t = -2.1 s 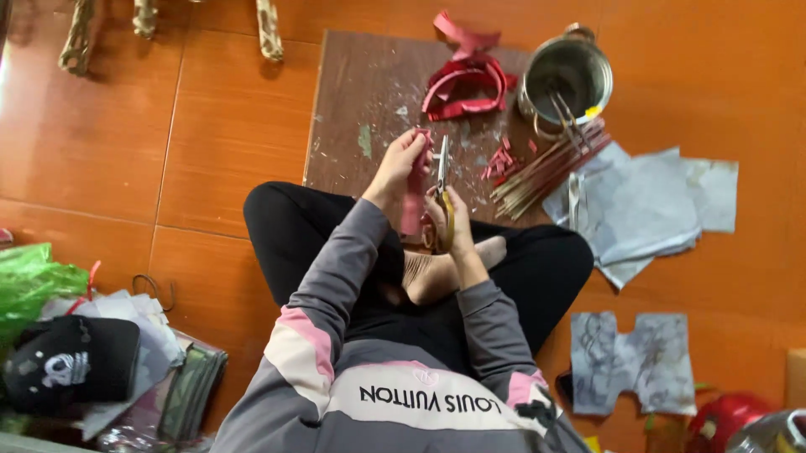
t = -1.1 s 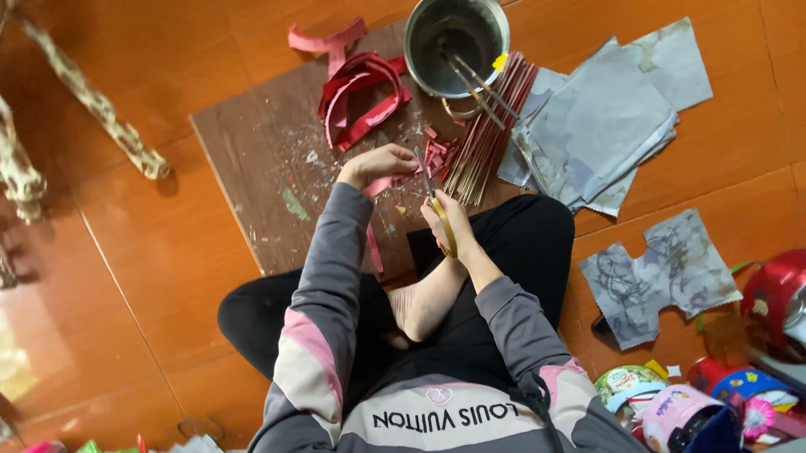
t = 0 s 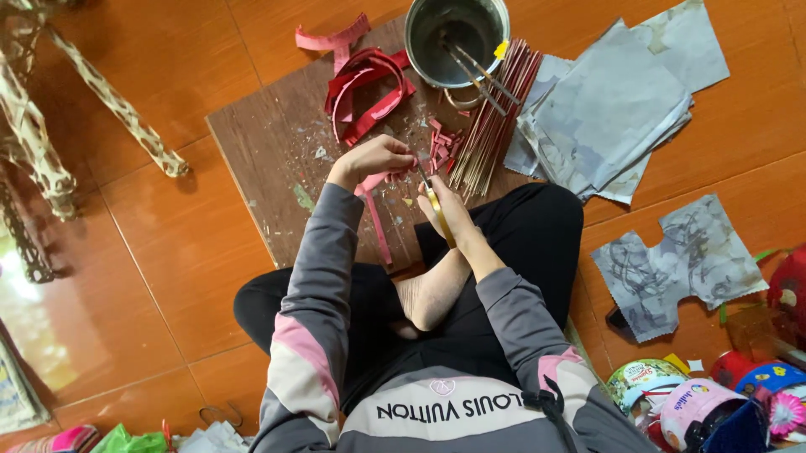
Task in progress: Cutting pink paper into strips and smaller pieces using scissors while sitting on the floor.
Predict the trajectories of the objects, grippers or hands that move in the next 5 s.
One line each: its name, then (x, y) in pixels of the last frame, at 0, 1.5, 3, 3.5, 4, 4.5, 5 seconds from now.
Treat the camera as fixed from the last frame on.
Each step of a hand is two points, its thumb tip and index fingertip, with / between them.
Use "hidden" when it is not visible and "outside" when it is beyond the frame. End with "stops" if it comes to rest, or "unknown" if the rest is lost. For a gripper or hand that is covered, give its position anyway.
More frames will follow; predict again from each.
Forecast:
gold-handled scissors: (432, 198) (426, 202) (424, 205) (421, 208) (416, 208) (417, 220) (417, 222)
left hand: (415, 156)/(413, 167) (408, 174)/(410, 185) (400, 176)/(402, 191) (401, 176)/(399, 189) (397, 179)/(398, 192) (399, 182)/(398, 198) (394, 190)/(396, 204)
right hand: (419, 198)/(419, 187) (412, 204)/(415, 211) (406, 211)/(406, 200) (407, 217)/(407, 201) (402, 219)/(402, 204) (400, 230)/(397, 218) (399, 233)/(398, 220)

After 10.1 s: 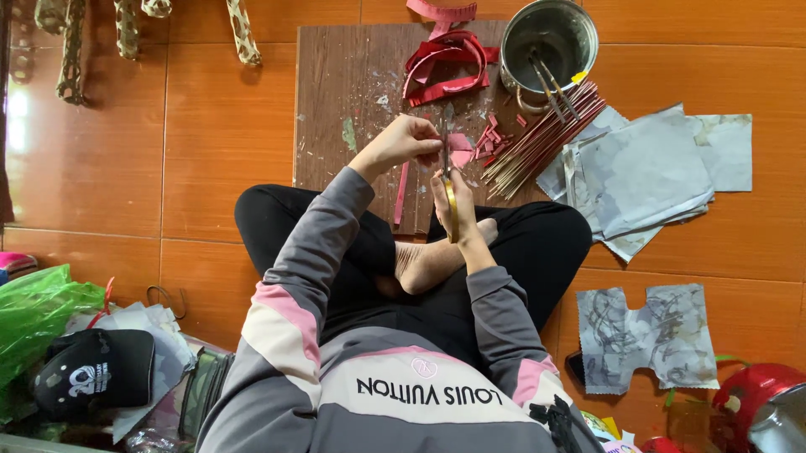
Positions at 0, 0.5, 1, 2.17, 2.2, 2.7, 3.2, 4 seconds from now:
gold-handled scissors: (448, 180) (447, 178) (447, 158) (475, 170) (472, 170) (466, 168) (471, 168) (462, 169)
wide pink fringed paper strip: (457, 148) (457, 147) (456, 125) hidden hidden hidden hidden (492, 30)
narrow folded pink paper strip: (401, 191) (401, 191) (401, 191) (401, 191) (401, 191) (434, 174) (447, 183) (435, 187)
left hand: (444, 146)/(443, 145) (442, 140)/(442, 139) (445, 119)/(440, 118) (399, 143)/(397, 140) (395, 149)/(393, 146) (429, 179)/(426, 174) (444, 186)/(444, 181) (432, 198)/(436, 196)
right hand: (431, 178)/(431, 180) (428, 176)/(432, 176) (426, 155)/(435, 150) (458, 167)/(462, 174) (454, 168)/(459, 174) (441, 169)/(454, 161) (451, 177)/(457, 158) (441, 182)/(447, 168)

